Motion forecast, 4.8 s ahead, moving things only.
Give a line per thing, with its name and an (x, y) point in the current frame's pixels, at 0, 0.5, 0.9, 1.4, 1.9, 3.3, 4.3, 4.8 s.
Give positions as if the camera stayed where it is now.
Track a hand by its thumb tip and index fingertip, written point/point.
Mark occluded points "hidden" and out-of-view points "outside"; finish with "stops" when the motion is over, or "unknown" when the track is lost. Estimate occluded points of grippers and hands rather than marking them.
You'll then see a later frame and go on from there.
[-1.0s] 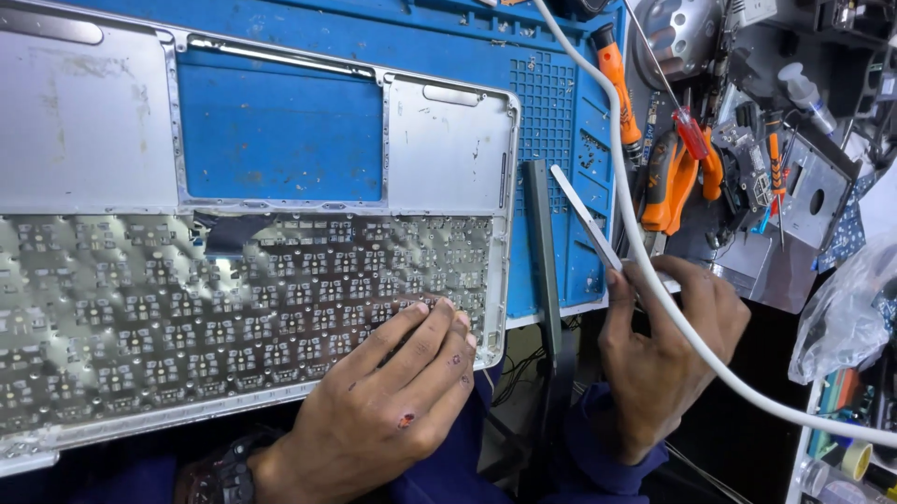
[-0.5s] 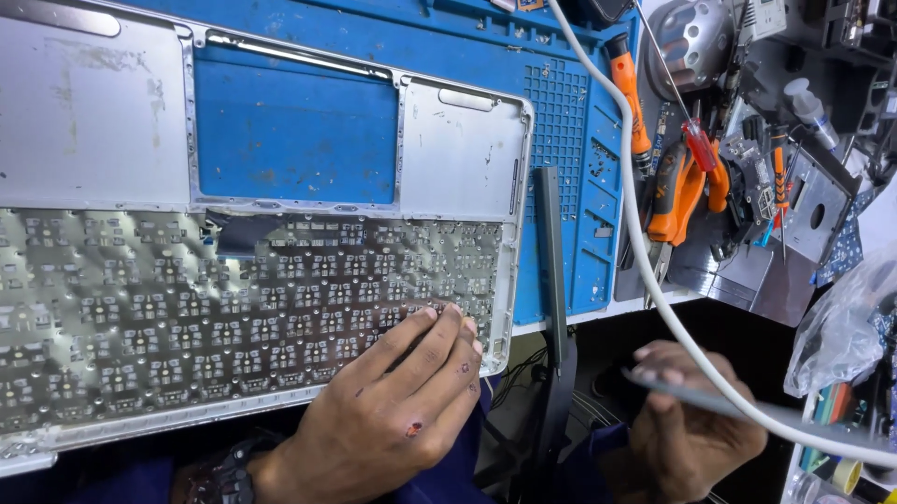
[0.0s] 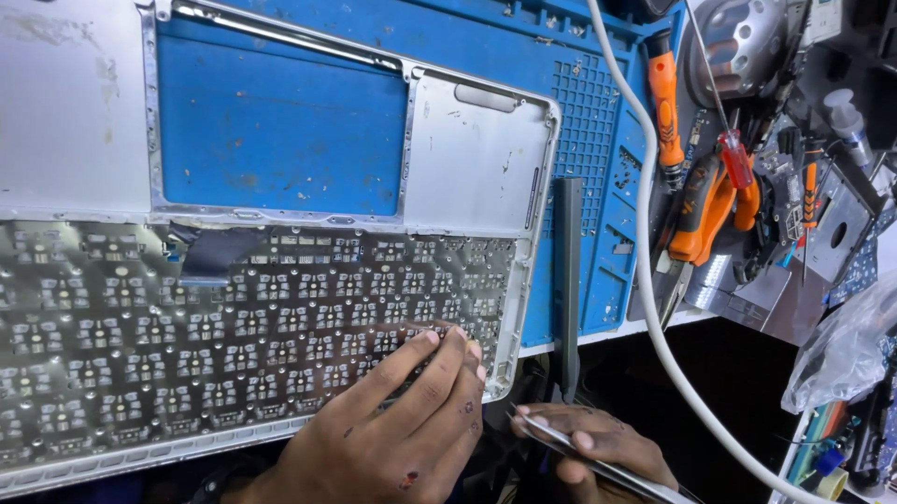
long metal tweezers: (624, 477) (591, 460) (586, 457) (584, 455) (588, 457) (602, 454) (629, 446) outside
left hand: (488, 404)/(483, 375) (491, 407)/(482, 375) (493, 404)/(485, 379) (487, 401)/(485, 370) (489, 400)/(484, 373) (490, 408)/(495, 362) (490, 403)/(504, 356) (499, 414)/(513, 372)
right hand: (569, 472)/(578, 439) (565, 455)/(542, 420) (549, 443)/(535, 413) (552, 442)/(538, 415) (555, 440)/(540, 415) (561, 441)/(546, 413) (569, 415)/(557, 396) outside/(636, 450)

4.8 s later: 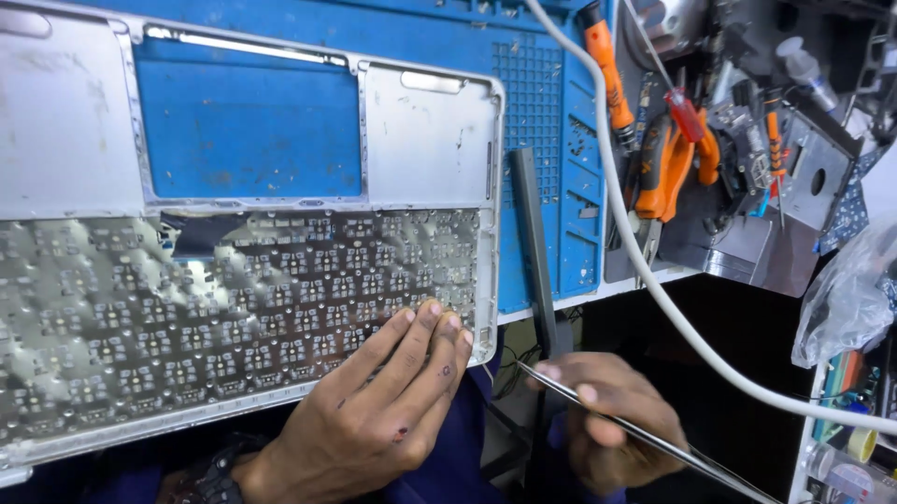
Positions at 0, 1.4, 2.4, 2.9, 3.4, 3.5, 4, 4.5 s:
long metal tweezers: (645, 437) hidden (559, 238) stops
dark gray electric screwdriver: (535, 252) (539, 237) (731, 235) (723, 232) (718, 227) (718, 227) (720, 227) (732, 229)
left hand: (457, 371)/(468, 334) (461, 376)/(488, 355) (466, 366)/(486, 331) (470, 368)/(493, 330) (470, 370)/(494, 331) (468, 368)/(493, 332) stops
right hand: (603, 430)/(584, 391) (574, 303)/(582, 285) (701, 188)/(738, 192) (699, 189)/(732, 189) (691, 185)/(721, 184) (691, 184)/(721, 182) (691, 184)/(722, 181) (708, 192)/(737, 192)

